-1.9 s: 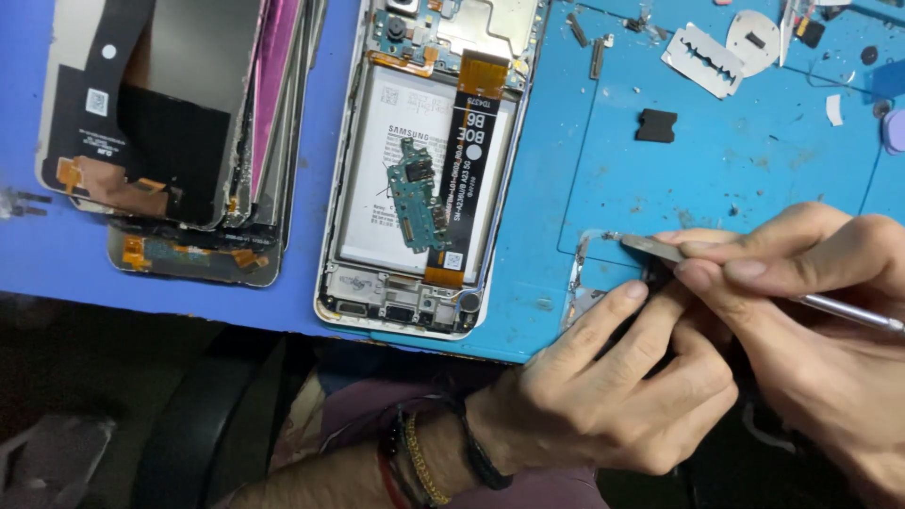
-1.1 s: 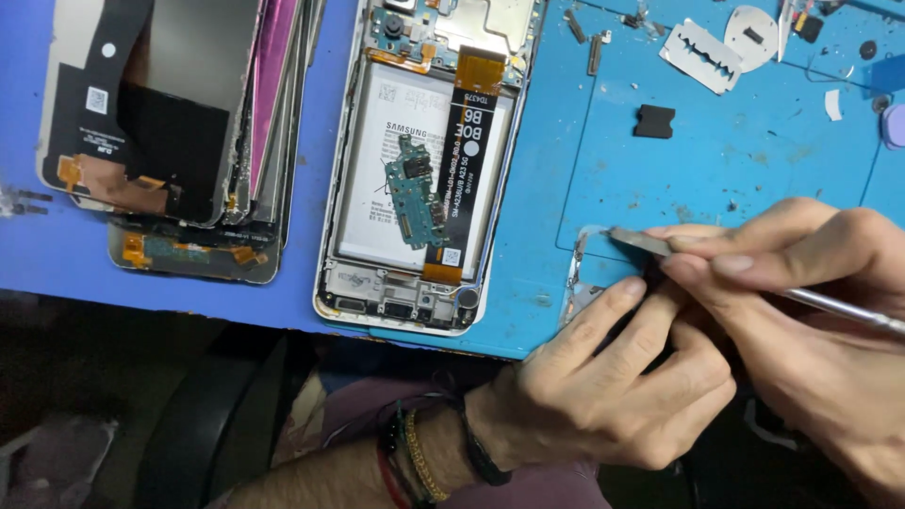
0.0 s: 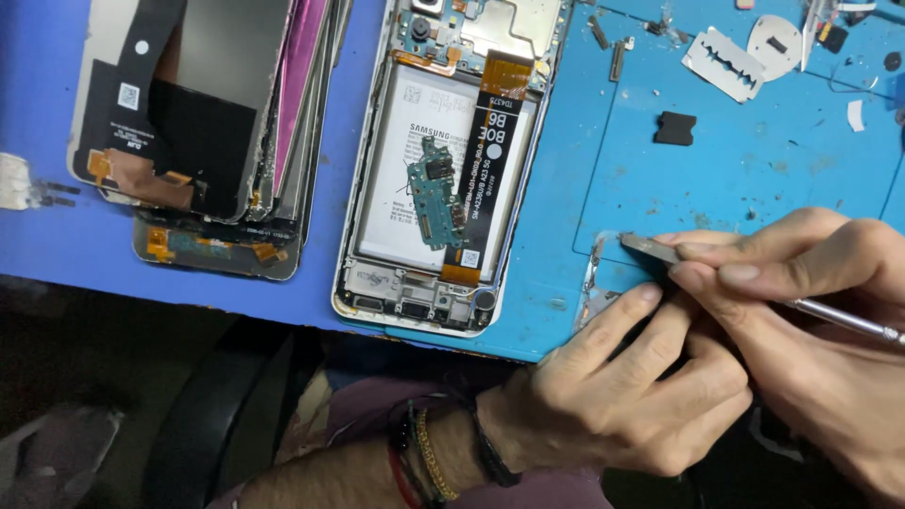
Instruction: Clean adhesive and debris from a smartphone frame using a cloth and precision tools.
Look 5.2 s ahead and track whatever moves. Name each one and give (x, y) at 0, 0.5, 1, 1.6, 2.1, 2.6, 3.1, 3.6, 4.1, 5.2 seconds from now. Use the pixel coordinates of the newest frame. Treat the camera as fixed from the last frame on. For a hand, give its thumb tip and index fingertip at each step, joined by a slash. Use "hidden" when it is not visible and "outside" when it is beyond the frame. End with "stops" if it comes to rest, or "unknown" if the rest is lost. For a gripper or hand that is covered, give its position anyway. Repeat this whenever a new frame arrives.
metal scraper tool: (803, 304) (805, 307) (813, 305) (798, 308) (800, 302) (799, 304) (800, 304) (802, 305) (803, 311) (831, 314)
right hand: (693, 286)/(760, 284) (694, 285)/(763, 292) (702, 279)/(774, 280) (687, 292)/(753, 290) (688, 284)/(762, 285) (690, 285)/(758, 281) (687, 286)/(758, 286) (687, 286)/(758, 286) (695, 290)/(760, 287) (720, 277)/(755, 302)

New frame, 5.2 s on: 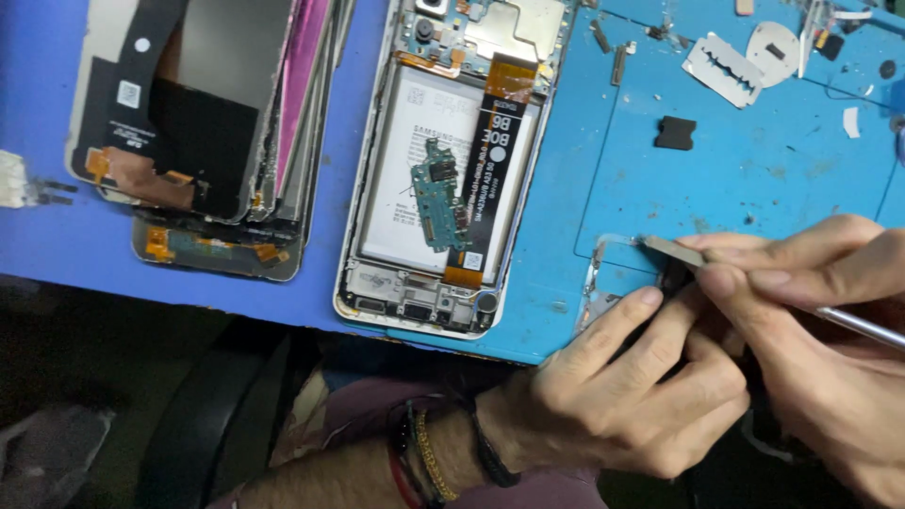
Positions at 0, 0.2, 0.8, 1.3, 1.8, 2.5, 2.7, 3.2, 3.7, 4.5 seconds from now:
metal scraper tool: (827, 312) (797, 308) (801, 315) (816, 319) (816, 317) (802, 323) (791, 317) stops
right hand: (718, 276)/(753, 301) (685, 285)/(756, 283) (690, 287)/(763, 293) (711, 286)/(768, 295) (709, 286)/(773, 295) (693, 300)/(751, 304) (684, 296)/(747, 296) (689, 289)/(749, 287) (681, 295)/(749, 301) (679, 289)/(745, 295)

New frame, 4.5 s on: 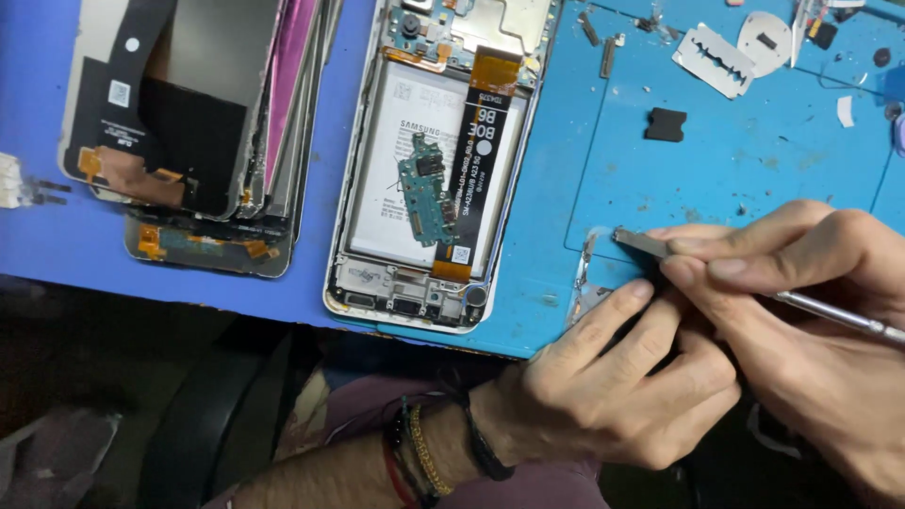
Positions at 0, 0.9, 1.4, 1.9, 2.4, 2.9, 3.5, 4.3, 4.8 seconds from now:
metal scraper tool: (795, 298) (854, 289) (825, 365) (765, 280) (714, 207) hidden hidden (846, 283) (836, 287)
gray phone back cover with black pad: (679, 310) (683, 304) (692, 308) (694, 310) (692, 309) (709, 317) (736, 319) (679, 314) (673, 314)
left hand: (722, 327)/(710, 330) (722, 312)/(712, 322) (723, 330)/(709, 333) (718, 304)/(695, 339) (717, 338)/(706, 337) (723, 327)/(733, 330) (726, 378)/(757, 352) (722, 333)/(719, 320) (719, 328)/(708, 324)
right hand: (681, 279)/(747, 283) (758, 262)/(793, 261) (711, 285)/(750, 271) (856, 309)/(813, 302) (738, 248)/(750, 223) (896, 342)/(844, 213) outside (730, 268)/(806, 257) (725, 263)/(792, 259)

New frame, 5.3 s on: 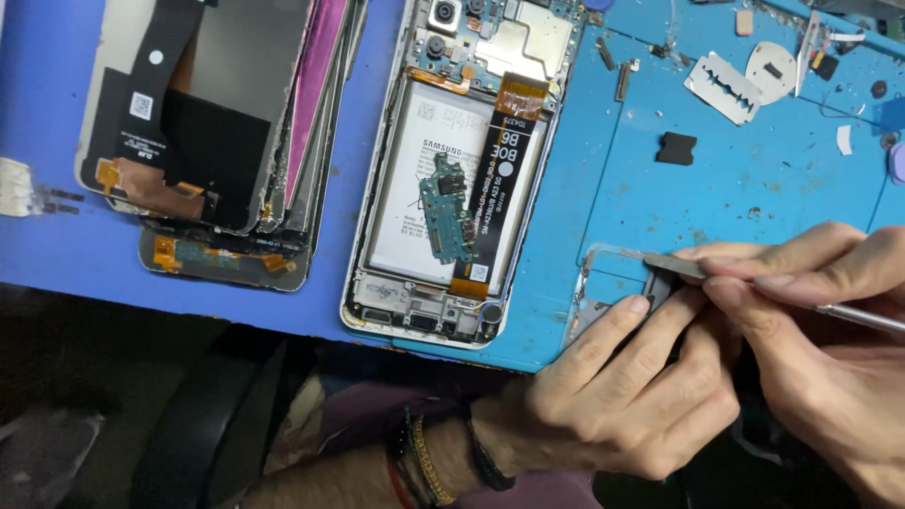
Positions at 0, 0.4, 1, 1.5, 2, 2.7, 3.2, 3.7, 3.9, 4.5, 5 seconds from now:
metal scraper tool: (829, 310) (827, 304) outside outside outside outside outside outside (904, 342) (897, 340) (899, 356)
gray phone back cover with black pad: (679, 331) (677, 328) (689, 320) (745, 323) (833, 363) (810, 462) (720, 426) (693, 383) (671, 378) stops
black tweezers: (842, 308) (842, 308) (842, 308) (849, 292) (879, 285) outside stops
left hand: (718, 341)/(712, 336) (717, 338)/(708, 342) (706, 339)/(729, 321) (756, 366)/(782, 262) (904, 334)/(866, 301) (803, 483)/(867, 465) (725, 412)/(764, 394) (704, 381)/(712, 373) (696, 367)/(759, 352) (688, 383)/(727, 355) (693, 385)/(710, 373)
right hand: (721, 281)/(791, 284) (721, 279)/(779, 285) outside/(882, 228) (872, 353)/(877, 313) outside (792, 490)/outside outside/(885, 406) (822, 297)/(871, 295) (809, 305)/(846, 307) (787, 310)/(856, 307) (781, 318)/(855, 333)

